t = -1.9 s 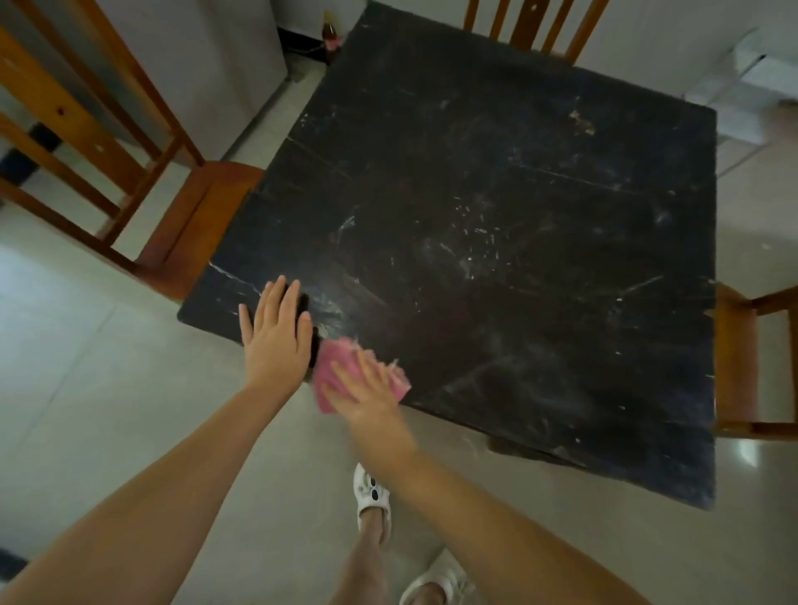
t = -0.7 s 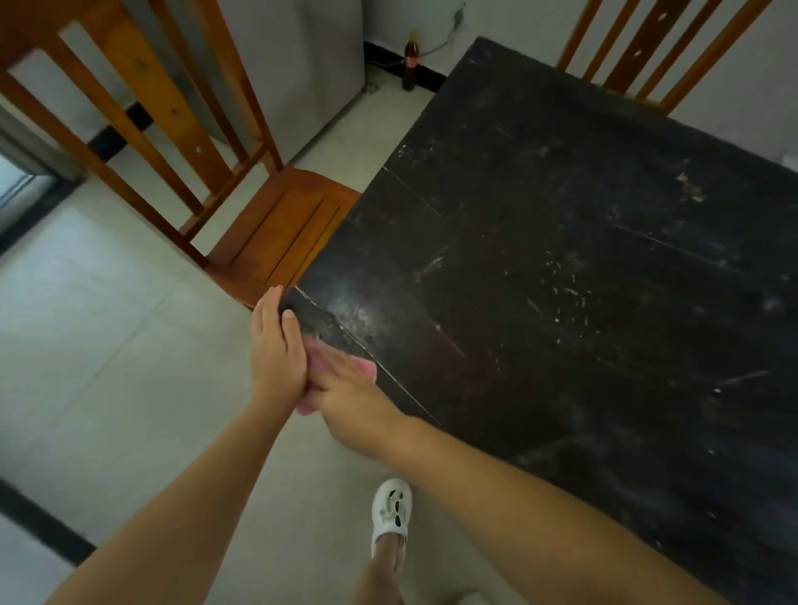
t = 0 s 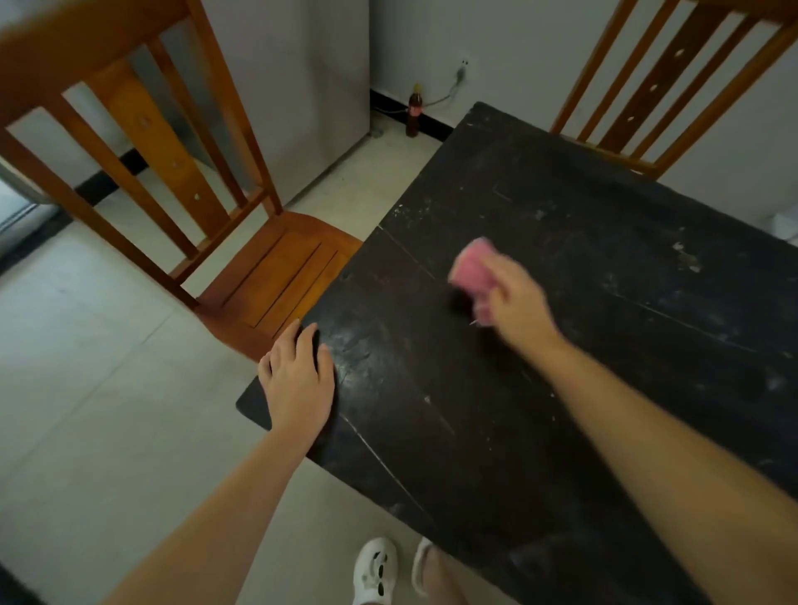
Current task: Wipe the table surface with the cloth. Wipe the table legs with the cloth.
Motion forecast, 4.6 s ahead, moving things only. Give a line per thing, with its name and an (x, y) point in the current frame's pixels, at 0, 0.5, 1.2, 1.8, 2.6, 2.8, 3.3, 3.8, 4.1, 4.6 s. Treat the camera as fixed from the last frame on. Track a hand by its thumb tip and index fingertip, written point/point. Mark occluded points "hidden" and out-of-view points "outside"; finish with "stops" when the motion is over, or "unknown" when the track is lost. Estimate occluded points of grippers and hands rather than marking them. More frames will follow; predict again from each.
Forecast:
pink cloth: (476, 277) (519, 157) (430, 503) (529, 603) (603, 583) outside outside (683, 460) outside outside
left hand: (320, 342)/(313, 323) (346, 314)/(317, 293) (416, 309)/(410, 291) (533, 387)/(524, 361) (549, 544)/(540, 496) (554, 551)/(543, 501) (576, 555)/(578, 509) (605, 551)/(578, 493) (601, 546)/(584, 495) (600, 562)/(597, 512)
right hand: (491, 291)/(479, 258) (514, 167)/(518, 151) (459, 477)/(420, 465) outside (571, 603)/(587, 534) outside outside (653, 475)/(658, 433) outside outside

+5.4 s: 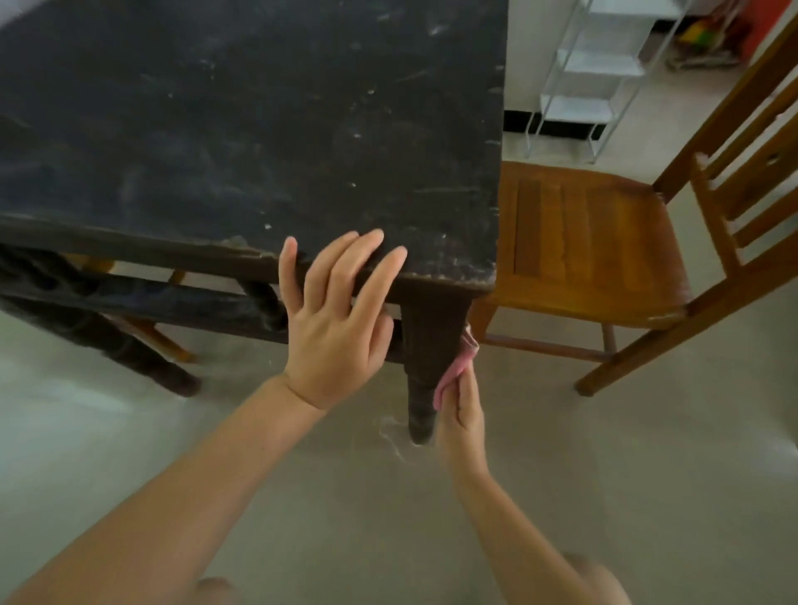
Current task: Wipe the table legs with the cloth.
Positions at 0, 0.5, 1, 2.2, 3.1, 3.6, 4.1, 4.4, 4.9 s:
pink cloth: (456, 367) (434, 334) (442, 398) (437, 423) (451, 411) (440, 415) (368, 444) (205, 444) outside
left hand: (375, 285)/(394, 241) (381, 371)/(391, 336) (383, 367)/(387, 338) (443, 364)/(389, 332) (404, 375)/(397, 337) (399, 371)/(399, 337) (306, 422)/(304, 385) (66, 486)/(83, 464) outside
right hand: (448, 374)/(455, 339) (418, 362)/(425, 329) (443, 413)/(448, 383) (417, 432)/(442, 412) (459, 408)/(459, 399) (428, 417)/(428, 404) (380, 432)/(370, 416) (203, 447)/(204, 399) outside

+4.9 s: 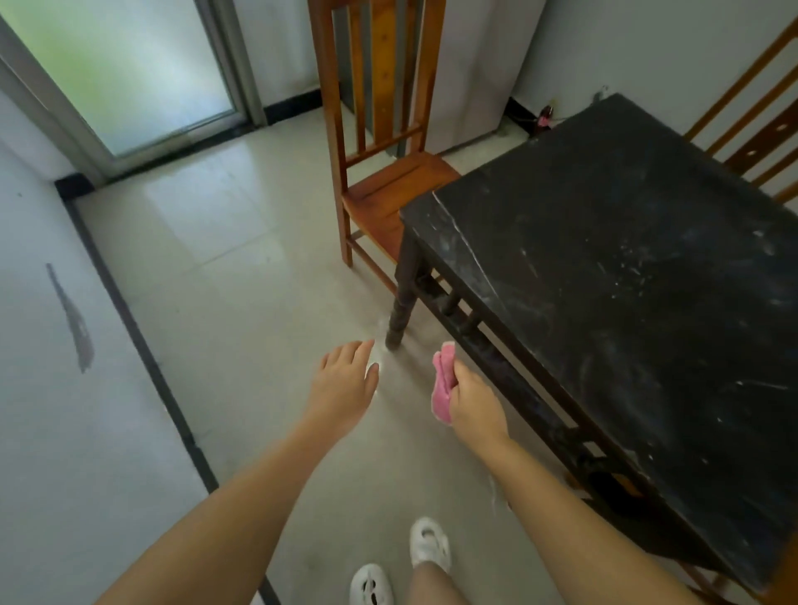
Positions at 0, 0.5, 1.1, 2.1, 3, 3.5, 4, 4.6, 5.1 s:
pink cloth: (444, 383) (409, 315) (377, 265) (401, 256) (408, 277) (397, 298) (389, 317) (392, 330) (397, 305)
left hand: (377, 358)/(370, 336) (368, 240)/(372, 226) (384, 182)/(411, 182) (425, 210)/(435, 207) (416, 200)/(432, 202) (415, 254)/(428, 246) (408, 257)/(419, 247) (396, 271)/(412, 271) (397, 271)/(414, 271)
right hand: (443, 379)/(450, 357) (419, 314)/(414, 291) (389, 264)/(407, 264) (398, 246)/(412, 260) (395, 285)/(406, 269) (387, 303)/(396, 295) (381, 311)/(398, 320) (385, 324)/(397, 328) (385, 311)/(394, 297)

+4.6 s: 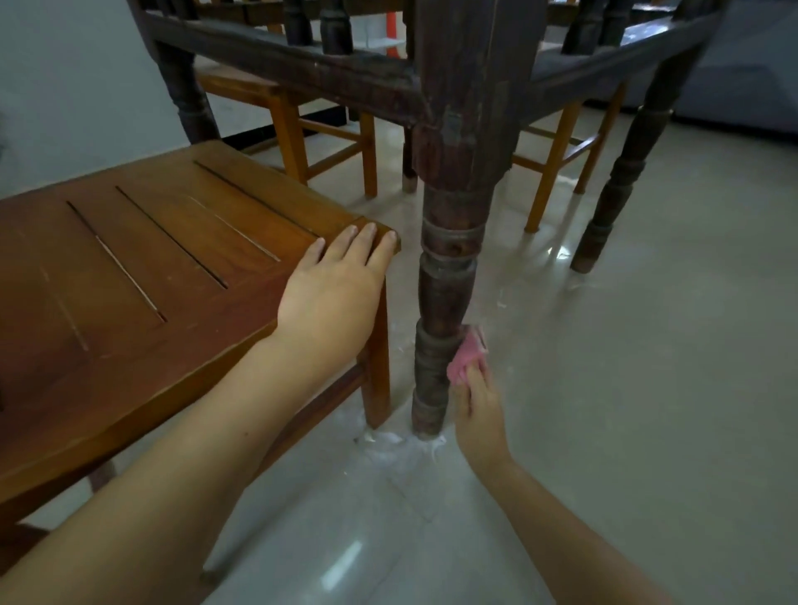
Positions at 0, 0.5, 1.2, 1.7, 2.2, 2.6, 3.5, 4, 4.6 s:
pink cloth: (468, 357) (427, 326) (461, 413) (439, 433) (450, 419) hidden hidden hidden hidden
left hand: (363, 291)/(395, 208) (361, 288)/(390, 213) (367, 284)/(394, 215) (365, 286)/(394, 214) (345, 285)/(367, 210) unknown
right hand: (459, 373)/(457, 351) (433, 366)/(404, 338) (461, 408)/(446, 384) (449, 417)/(437, 425) (464, 383)/(449, 364) outside unknown

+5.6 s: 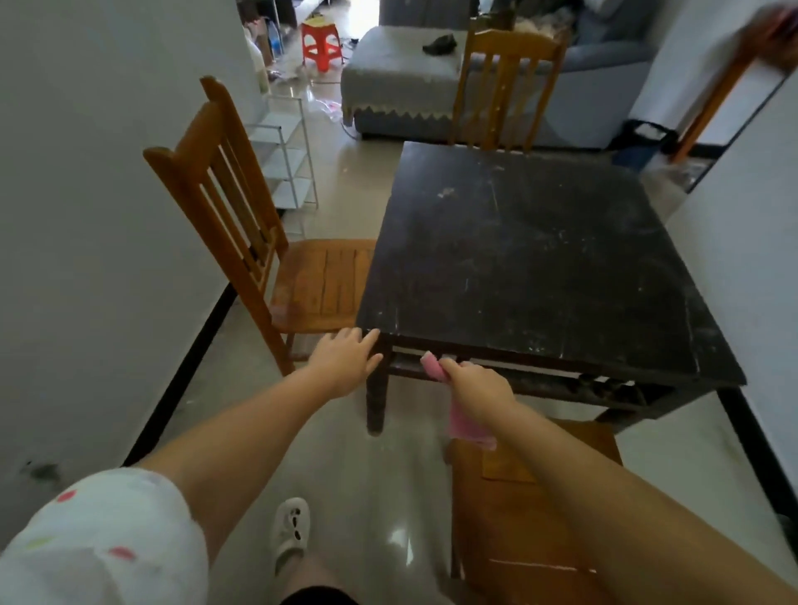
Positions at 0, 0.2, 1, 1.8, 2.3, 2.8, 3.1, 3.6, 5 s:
pink cloth: (454, 399) (422, 375) (359, 382) (367, 360) (360, 349) (373, 385) (365, 381) (367, 412) (357, 421)
left hand: (382, 349)/(378, 323) (363, 320)/(369, 297) (349, 309)/(379, 299) (370, 312)/(371, 303) (360, 304)/(366, 298) (366, 338)/(373, 325) (364, 350)/(363, 338) (365, 349)/(370, 338) (362, 379)/(373, 363)
right hand: (456, 405)/(437, 359) (420, 358)/(419, 344) (360, 379)/(364, 380) (355, 357)/(371, 351) (352, 360)/(352, 341) (357, 399)/(365, 374) (359, 390)/(369, 381) (355, 403)/(369, 408) (352, 425)/(356, 413)

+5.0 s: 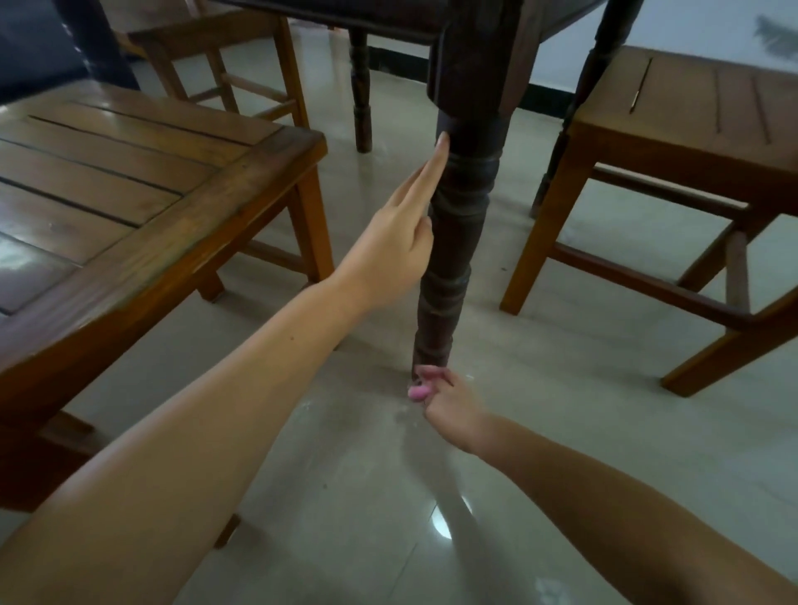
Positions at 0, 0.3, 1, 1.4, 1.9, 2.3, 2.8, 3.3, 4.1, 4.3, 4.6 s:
pink cloth: (426, 384) (497, 281) (452, 327) (462, 388) (497, 207) hidden hidden hidden hidden outside outside
left hand: (433, 217)/(434, 134) (465, 238)/(438, 140) (455, 232)/(429, 142) (414, 265)/(416, 192) (221, 304)/(239, 260) unknown
right hand: (430, 397)/(409, 378) (490, 302)/(485, 263) (435, 333)/(441, 303) (460, 401)/(462, 388) (535, 248)/(421, 166) unknown

